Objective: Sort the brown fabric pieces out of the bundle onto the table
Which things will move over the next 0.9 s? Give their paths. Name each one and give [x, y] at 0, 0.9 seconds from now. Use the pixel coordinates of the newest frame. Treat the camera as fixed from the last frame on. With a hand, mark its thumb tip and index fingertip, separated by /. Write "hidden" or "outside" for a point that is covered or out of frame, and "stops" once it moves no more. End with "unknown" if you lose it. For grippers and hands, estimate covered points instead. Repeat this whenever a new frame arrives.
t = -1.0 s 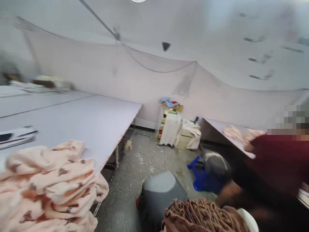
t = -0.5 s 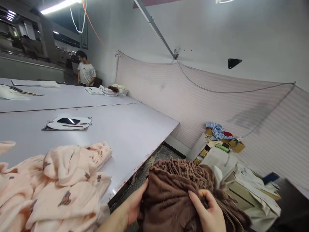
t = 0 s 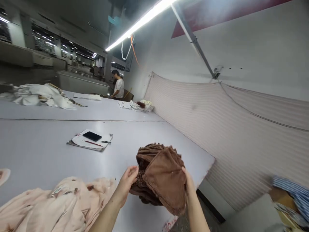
bundle of brown fabric pieces: [159, 177] [161, 158]
left hand: [138, 168]/[137, 167] [155, 164]/[150, 164]
right hand: [182, 169]/[179, 169] [162, 146]/[160, 144]

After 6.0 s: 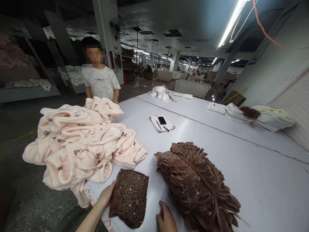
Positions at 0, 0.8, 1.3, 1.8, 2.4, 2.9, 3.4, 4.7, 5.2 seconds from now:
bundle of brown fabric pieces: [198, 184] [202, 182] [223, 188] [218, 186] [210, 194] [208, 198] [218, 196] outside [221, 209]
leopard-print fabric piece: [130, 197] [128, 190] [136, 183] [146, 175] stops
brown fabric tie strip: [194, 171] hidden hidden hidden [209, 196] [214, 204] [224, 183] outside hidden
left hand: [115, 181]/[117, 185] [134, 201]/[138, 187] unknown
right hand: [160, 215]/[157, 202] [192, 181]/[186, 169] [226, 188]/[220, 178] [253, 173]/[246, 173] [217, 203]/[214, 189] outside outside/[271, 222] [269, 216]/[255, 203] [302, 219]/[300, 218]

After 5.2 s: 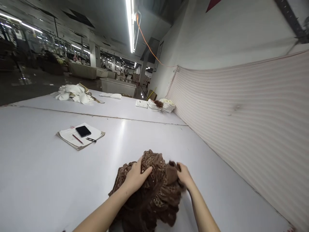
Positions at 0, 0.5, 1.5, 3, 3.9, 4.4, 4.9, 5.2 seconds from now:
bundle of brown fabric pieces: [149, 190] [151, 185] [157, 164] [152, 166] [148, 171] [147, 169] stops
brown fabric tie strip: hidden hidden [145, 184] [130, 175] [126, 186] [123, 190] [123, 192] [129, 183]
left hand: [150, 167]/[143, 156] [131, 180]/[135, 179] [141, 181]/[140, 170] [127, 173]/[132, 172] [128, 177]/[125, 183] [127, 174]/[127, 174] [128, 180]/[130, 172] [132, 189]/[132, 175]
right hand: [177, 162]/[176, 162] [162, 179]/[158, 173] [148, 182]/[145, 172] [163, 159]/[160, 155] [143, 178]/[142, 179] [129, 188]/[126, 192] [119, 198]/[113, 202] [139, 170]/[135, 168]

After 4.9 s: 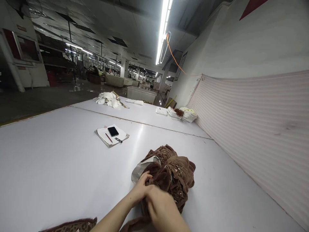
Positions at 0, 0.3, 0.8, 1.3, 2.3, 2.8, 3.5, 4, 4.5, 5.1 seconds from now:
bundle of brown fabric pieces: [167, 177] [167, 178] [174, 186] [178, 183] [179, 176] stops
leopard-print fabric piece: [72, 226] [72, 226] [72, 226] [72, 226] [72, 226] [72, 226] [72, 226] outside outside outside
plain brown fabric piece: hidden hidden hidden [157, 202] [150, 208] [120, 207] [108, 210] [97, 225] outside outside
brown fabric tie strip: [151, 197] [154, 190] [174, 195] [201, 203] [201, 203] [201, 203] [201, 203] [201, 203] hidden hidden
left hand: [154, 186]/[154, 178] [156, 196]/[155, 182] [155, 203]/[154, 189] [166, 213]/[164, 197] [145, 191]/[147, 192] [107, 199]/[113, 195] [87, 226]/[86, 215] outside/[40, 231] outside [12, 200]/[4, 194]
right hand: [147, 201]/[141, 203] [163, 178]/[159, 175] unknown

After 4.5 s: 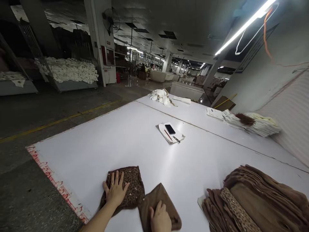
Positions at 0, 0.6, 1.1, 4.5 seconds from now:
leopard-print fabric piece: [123, 189] [124, 164] [129, 162] [134, 163]
plain brown fabric piece: [159, 209] [135, 204] [131, 203] [122, 174]
left hand: [127, 182]/[123, 172] [127, 163]/[122, 157] [126, 173]/[126, 164] [112, 171]/[111, 167]
right hand: [156, 207]/[160, 201] [123, 216]/[125, 196] [140, 209]/[140, 194] [136, 176]/[136, 174]

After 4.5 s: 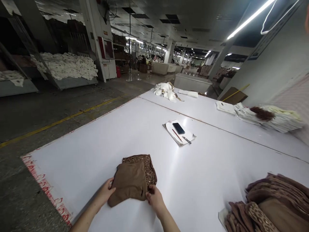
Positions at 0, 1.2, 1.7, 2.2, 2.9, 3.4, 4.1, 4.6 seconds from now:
bundle of brown fabric pieces: [273, 208] outside outside outside outside outside stops
plain brown fabric piece: [128, 183] [131, 177] stops
plain brown fabric piece: [285, 216] [285, 216] [285, 216] outside outside outside [194, 227] [193, 227]
leopard-print fabric piece: [261, 218] [261, 218] outside outside outside outside outside outside
right hand: [145, 189]/[144, 186] outside outside outside outside outside outside outside

